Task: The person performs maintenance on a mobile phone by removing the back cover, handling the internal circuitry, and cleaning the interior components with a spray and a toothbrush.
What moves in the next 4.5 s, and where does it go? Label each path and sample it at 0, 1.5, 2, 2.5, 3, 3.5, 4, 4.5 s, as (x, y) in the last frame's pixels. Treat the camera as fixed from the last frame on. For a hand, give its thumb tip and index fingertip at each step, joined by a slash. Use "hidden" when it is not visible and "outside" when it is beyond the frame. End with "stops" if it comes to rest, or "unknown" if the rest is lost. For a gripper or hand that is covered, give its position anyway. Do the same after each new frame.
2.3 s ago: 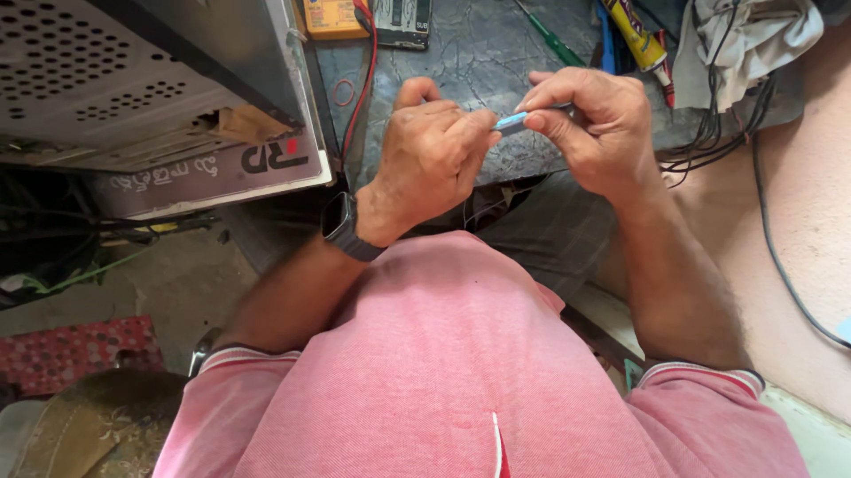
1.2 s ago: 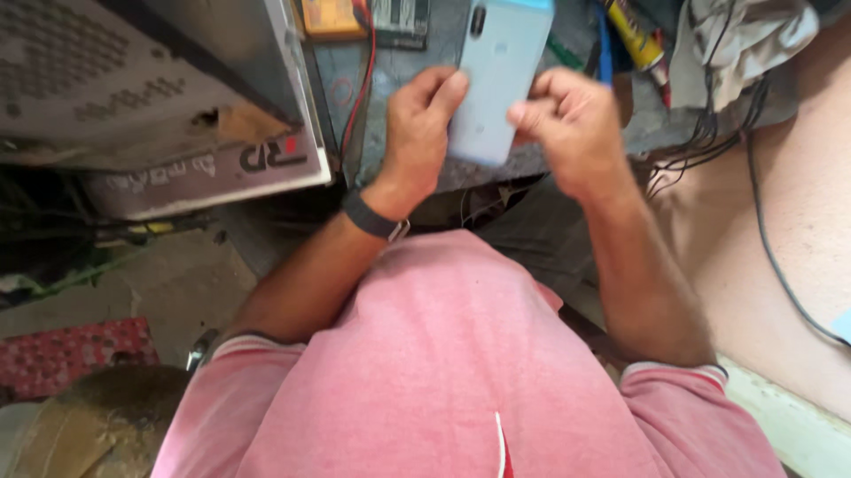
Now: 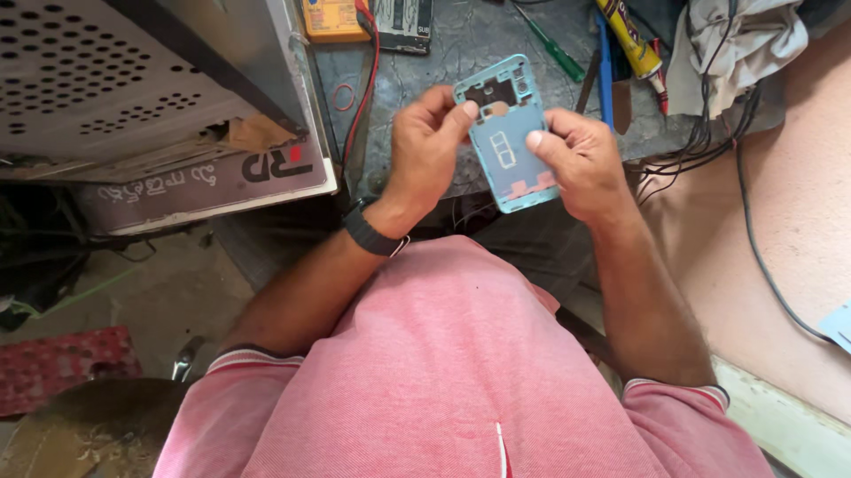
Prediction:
light blue phone back cover: (509, 134) (475, 138) (488, 120) (488, 133) (492, 138) (507, 135) (521, 135) (538, 120)
left hand: (471, 107)/(479, 105) (431, 91)/(447, 77) (472, 106)/(477, 89) (462, 135)/(462, 109) (471, 139)/(468, 115) (489, 126)/(493, 115) (523, 123)/(508, 120) (535, 117)/(527, 119)
right hand: (533, 138)/(520, 135) (488, 180)/(506, 156) (512, 182)/(512, 155) (518, 170)/(531, 163) (521, 172)/(534, 163) (528, 130)/(540, 116) (566, 80)/(549, 80) (558, 100)/(547, 91)

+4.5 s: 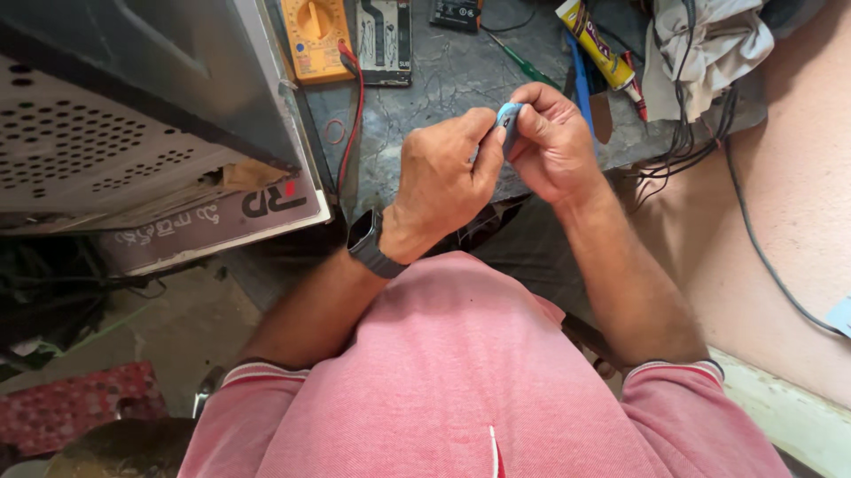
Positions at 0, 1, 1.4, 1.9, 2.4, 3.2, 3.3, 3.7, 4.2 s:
light blue phone back cover: (509, 130) (500, 144) (504, 156) (484, 143) (473, 121) (468, 143) stops
phone body with exposed circuit board: (384, 32) (384, 32) (384, 32) (384, 32) (384, 32) (384, 32) (384, 32) (382, 40) (411, 64)
left hand: (502, 129)/(494, 132) (491, 153)/(485, 141) (491, 144)/(484, 138) (472, 148)/(471, 142) (460, 140)/(463, 136) (437, 150)/(399, 101) (432, 148)/(388, 98) (427, 143)/(374, 91) (421, 127)/(370, 76)
right hand: (527, 109)/(517, 102) (509, 126)/(500, 124) (508, 117)/(503, 116) (522, 106)/(514, 93) (489, 129)/(489, 108) (444, 68)/(457, 40) (395, 32)/(419, 5) (433, 36)/(432, 12) (419, 57)/(440, 46)

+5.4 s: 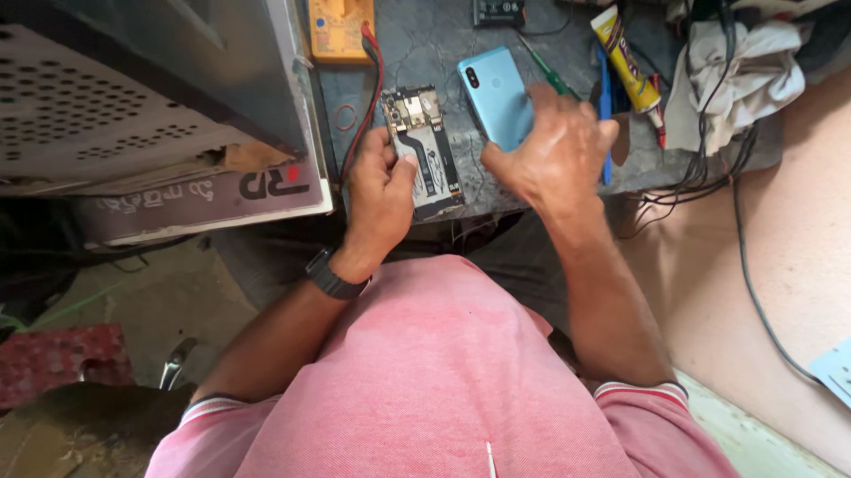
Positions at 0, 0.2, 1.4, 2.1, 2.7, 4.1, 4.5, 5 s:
light blue phone back cover: (500, 100) (478, 76) (481, 130) (523, 140) (518, 137) stops
phone body with exposed circuit board: (423, 151) (424, 152) (435, 146) (435, 146) (435, 146) (457, 155) stops
left hand: (410, 158)/(406, 131) (413, 157)/(410, 129) (463, 131)/(469, 117) (453, 169)/(406, 126) (464, 162)/(400, 85) (440, 168)/(455, 130) (439, 165)/(454, 128) (436, 162)/(452, 131)
right hand: (496, 147)/(534, 88) (479, 127)/(514, 72) (503, 149)/(504, 139) (544, 139)/(554, 111) (505, 150)/(527, 126) (501, 159)/(501, 132) (499, 160)/(500, 131) (492, 157)/(492, 130)

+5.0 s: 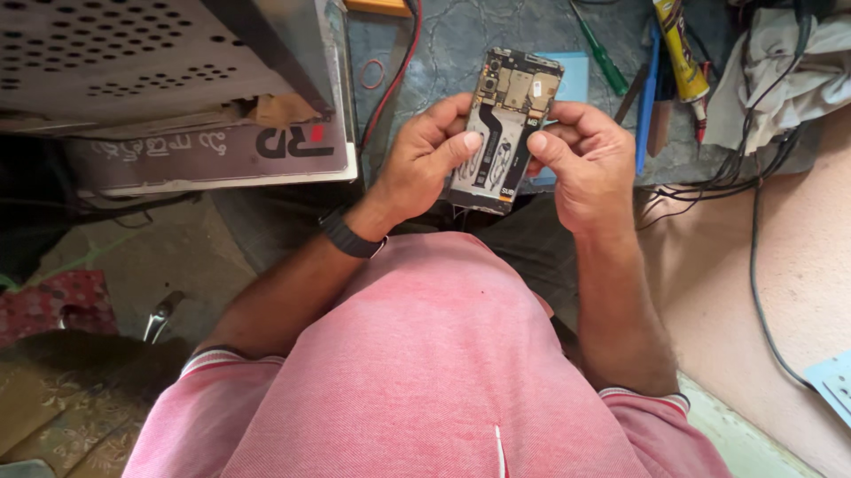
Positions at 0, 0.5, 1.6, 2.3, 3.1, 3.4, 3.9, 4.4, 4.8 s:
phone body with exposed circuit board: (504, 131) (497, 127) (490, 117) (492, 124) (494, 123) (477, 116) (486, 138) (492, 151) (496, 154)
curved metal pry tool with blue-black handle: (661, 98) (661, 98) (661, 98) (661, 98) (660, 109) (685, 114) (616, 97) (624, 138) (611, 154)
left hand: (476, 136)/(496, 104) (471, 135)/(484, 107) (462, 123)/(465, 99) (474, 133)/(449, 64) (483, 135)/(458, 68) (471, 129)/(448, 78) (461, 137)/(474, 107) (482, 162)/(485, 113) (483, 165)/(486, 120)
right hand: (536, 138)/(537, 107) (523, 132)/(553, 97) (492, 128)/(493, 110) (621, 115)/(626, 111) (653, 131)/(673, 121) (676, 143)/(696, 135) (564, 105)/(591, 92) (575, 140)/(599, 131) (563, 143)/(579, 133)

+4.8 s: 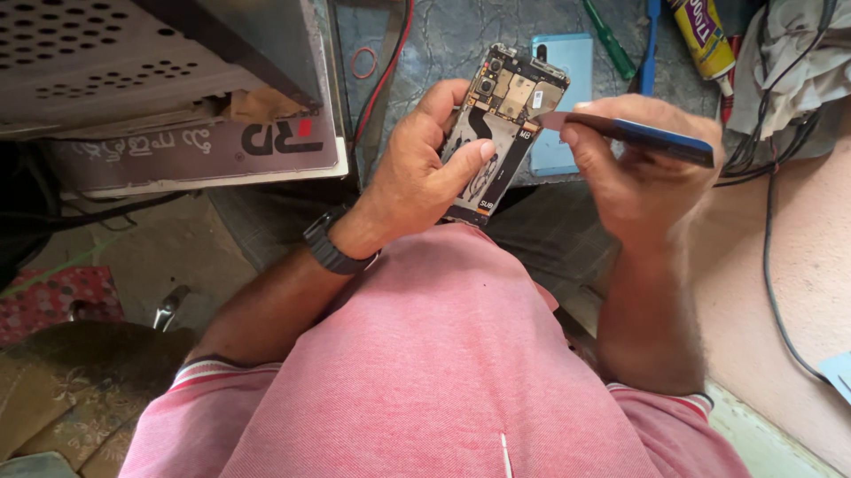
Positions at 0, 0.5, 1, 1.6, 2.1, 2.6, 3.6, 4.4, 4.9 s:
phone body with exposed circuit board: (501, 133) (506, 136) (507, 142) (508, 141) (507, 137) (510, 138) (509, 136) (487, 127) (478, 120)
curved metal pry tool with blue-black handle: (625, 131) (641, 105) (633, 131) (633, 115) (628, 103) (601, 103) (589, 82) (548, 98) (593, 34)
left hand: (488, 146)/(490, 98) (493, 149)/(497, 100) (495, 152)/(501, 106) (494, 152)/(498, 106) (496, 148)/(499, 101) (495, 135)/(506, 93) (497, 136)/(498, 89) (476, 120)/(485, 85) (470, 105)/(481, 78)
right hand: (573, 121)/(590, 110) (578, 113)/(580, 109) (574, 138)/(586, 119) (568, 131)/(577, 117) (573, 124)/(581, 105) (543, 103)/(555, 96) (535, 97)/(548, 81) (500, 106)/(510, 94) (612, 92)/(640, 63)

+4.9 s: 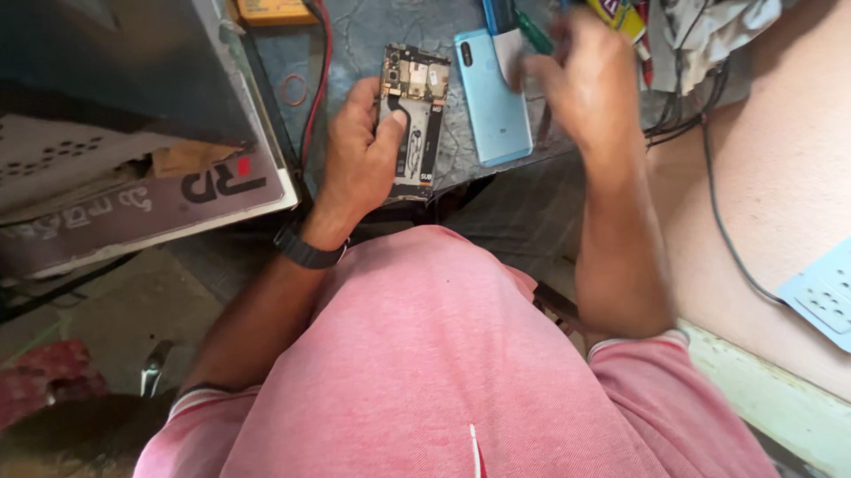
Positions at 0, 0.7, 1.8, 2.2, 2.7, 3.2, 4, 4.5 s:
phone body with exposed circuit board: (411, 123) (418, 120) (409, 129) (415, 141) (422, 142) (435, 144) (428, 128) (427, 115)
long thin dark metal blade: (545, 122) (546, 92) (390, 125) (428, 78) (454, 79) (480, 69) (470, 78) (447, 124)
left hand: (400, 110)/(406, 83) (402, 113)/(405, 83) (394, 125)/(392, 95) (399, 130)/(402, 115) (410, 132)/(411, 110) (424, 137)/(429, 108) (395, 136)/(419, 89) (397, 129)/(407, 78)
right hand: (534, 75)/(553, 44) (559, 108)/(570, 95) (412, 120)/(426, 108) (441, 83)/(466, 83) (453, 88)/(481, 83) (475, 82)/(499, 79) (469, 93)/(495, 74) (433, 135)/(445, 124)

